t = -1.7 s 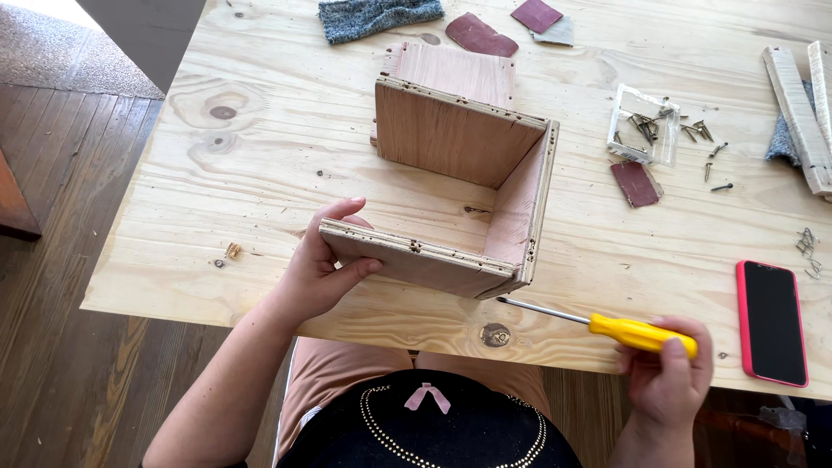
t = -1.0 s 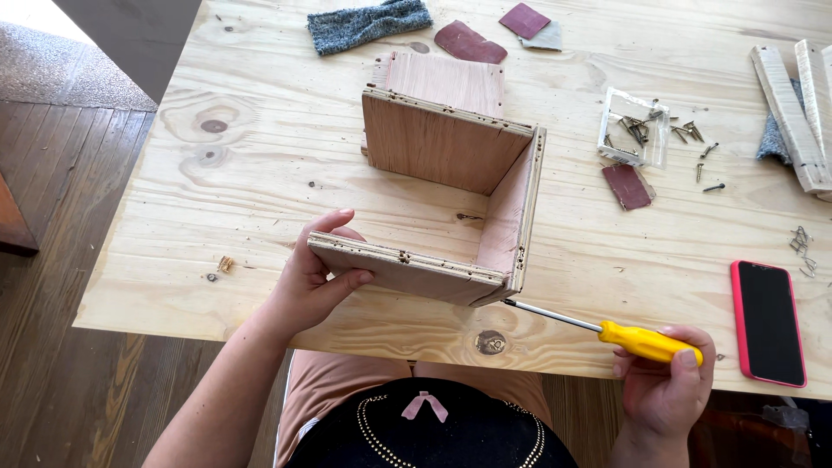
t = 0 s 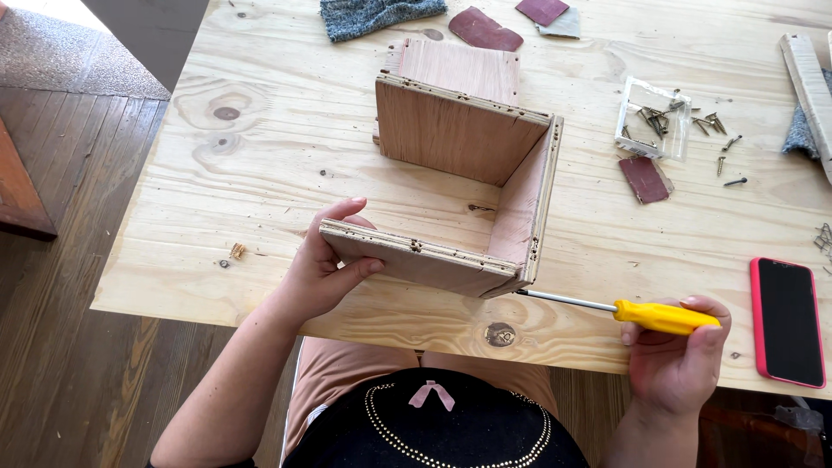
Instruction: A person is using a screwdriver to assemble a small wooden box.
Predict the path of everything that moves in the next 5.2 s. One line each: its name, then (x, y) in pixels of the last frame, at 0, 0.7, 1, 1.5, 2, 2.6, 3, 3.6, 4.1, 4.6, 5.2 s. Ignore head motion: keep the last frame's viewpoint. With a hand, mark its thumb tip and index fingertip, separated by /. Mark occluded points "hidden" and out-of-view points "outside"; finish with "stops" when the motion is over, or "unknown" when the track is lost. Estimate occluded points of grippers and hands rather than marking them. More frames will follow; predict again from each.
yellow-handled screwdriver: (630, 312) (627, 313) (632, 316) (629, 322) (687, 346) (663, 331) (659, 327) (660, 312) (668, 315) (661, 309) (669, 294)
left hand: (376, 263)/(360, 205) (378, 266)/(360, 206) (378, 265)/(362, 207) (376, 255)/(368, 194) (381, 257)/(372, 197) (381, 257)/(373, 197) (381, 256)/(372, 197) (377, 257)/(368, 197) (376, 258)/(364, 196) (377, 257)/(367, 194) (338, 129)/(328, 67)
right hand: (712, 328)/(689, 307) (684, 326)/(695, 311) (684, 326)/(694, 314) (702, 347)/(684, 313) (787, 389)/(756, 354) (754, 363)/(724, 338) (744, 355)/(716, 331) (747, 339)/(732, 312) (760, 347)/(761, 316) (749, 337)/(731, 306) (733, 309)/(706, 292)

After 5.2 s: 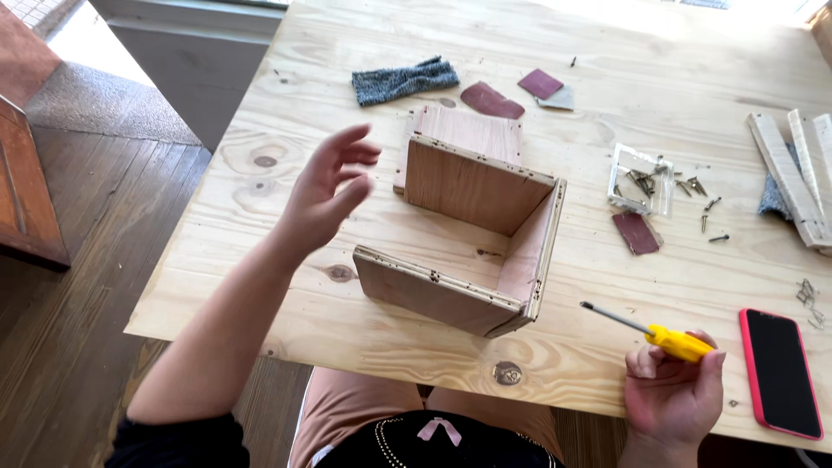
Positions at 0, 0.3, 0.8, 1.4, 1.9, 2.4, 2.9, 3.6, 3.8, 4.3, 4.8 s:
yellow-handled screwdriver: (659, 337) (656, 337) (649, 329) (661, 334) (651, 307) (600, 164) (652, 275) (715, 355) (672, 277) (590, 286) (646, 339)
three-sided plywood box frame: (471, 237) (471, 237) (471, 237) (471, 237) (471, 237) (471, 237) (520, 276) (494, 286) (494, 282) (456, 252) (458, 262)
plywood panel with drilled holes: (468, 137) (468, 137) (471, 137) (455, 128) (251, 105) (299, 373) (357, 322) (287, 197) (297, 310) (351, 204) (302, 83)
left hand: (369, 180)/(364, 131) (448, 151)/(464, 109) (460, 144)/(450, 84) (449, 122)/(419, 97) (259, 113)/(272, 123) (334, 334)/(359, 285) (378, 267)/(398, 292) (349, 175)/(413, 167) (371, 258)/(421, 246) (375, 163)/(406, 164) (243, 44)/(289, 92)
right hand: (718, 352)/(692, 335) (714, 352)/(691, 336) (704, 344)/(687, 328) (730, 353)/(703, 340) (681, 360)/(690, 331) (610, 188)/(617, 171) (636, 320)/(655, 298) (592, 385)/(677, 386) (567, 332)/(636, 283) (503, 337)/(567, 306) (608, 372)/(633, 364)

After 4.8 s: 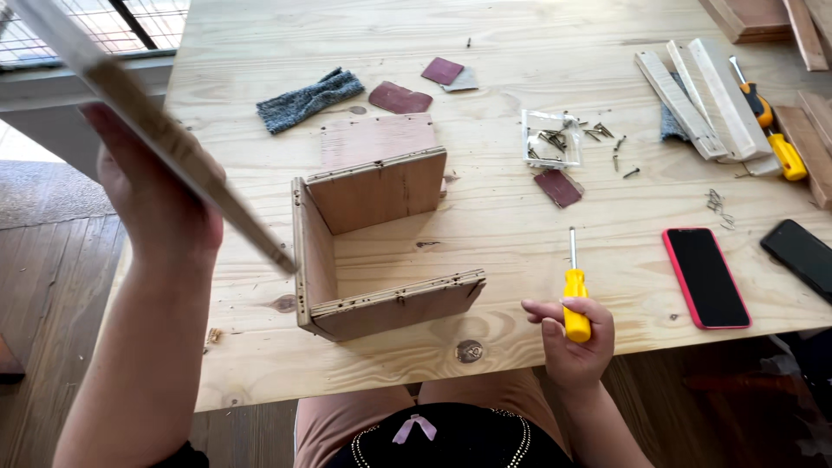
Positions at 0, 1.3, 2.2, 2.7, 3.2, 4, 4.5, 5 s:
yellow-handled screwdriver: (575, 283) (600, 298) (590, 295) (569, 288) (535, 270) stops
plywood panel with drilled holes: (162, 137) (484, 243) (473, 240) (474, 242) (472, 238) stops
small metal screw: hidden hidden hidden hidden hidden (543, 141) (519, 264) (502, 288)
left hand: (86, 114)/(161, 146) (459, 207)/(471, 222) (457, 217)/(466, 224) stops
right hand: (549, 322)/(568, 309) (601, 333)/(612, 325) (585, 332)/(593, 321) (557, 335)/(548, 313) (560, 237)/(572, 235) (542, 145)/(547, 142) (524, 271)/(529, 257) (498, 297)/(502, 281)

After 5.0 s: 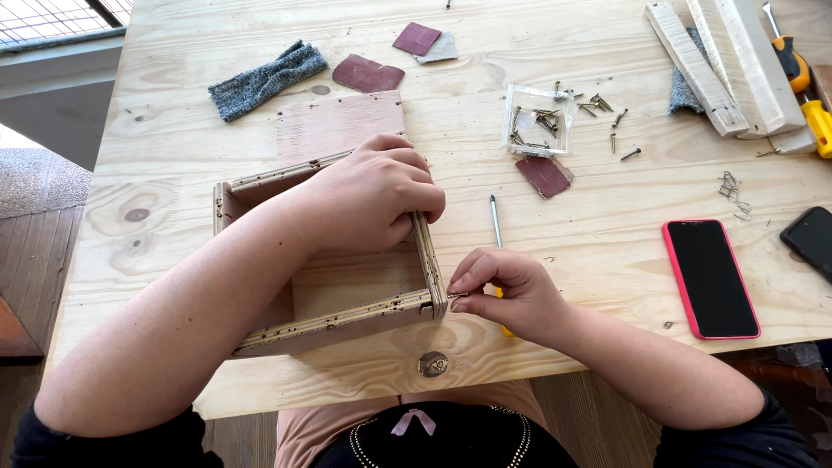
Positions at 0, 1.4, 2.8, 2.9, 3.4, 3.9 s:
yellow-handled screwdriver: (499, 260) (507, 273) (575, 287) (576, 275) (575, 281) (567, 281)
right hand: (453, 306)/(457, 288) (529, 317)/(534, 289) (644, 260)/(614, 273) (657, 260)/(619, 251) (650, 265)/(629, 249) (646, 280)/(625, 248)

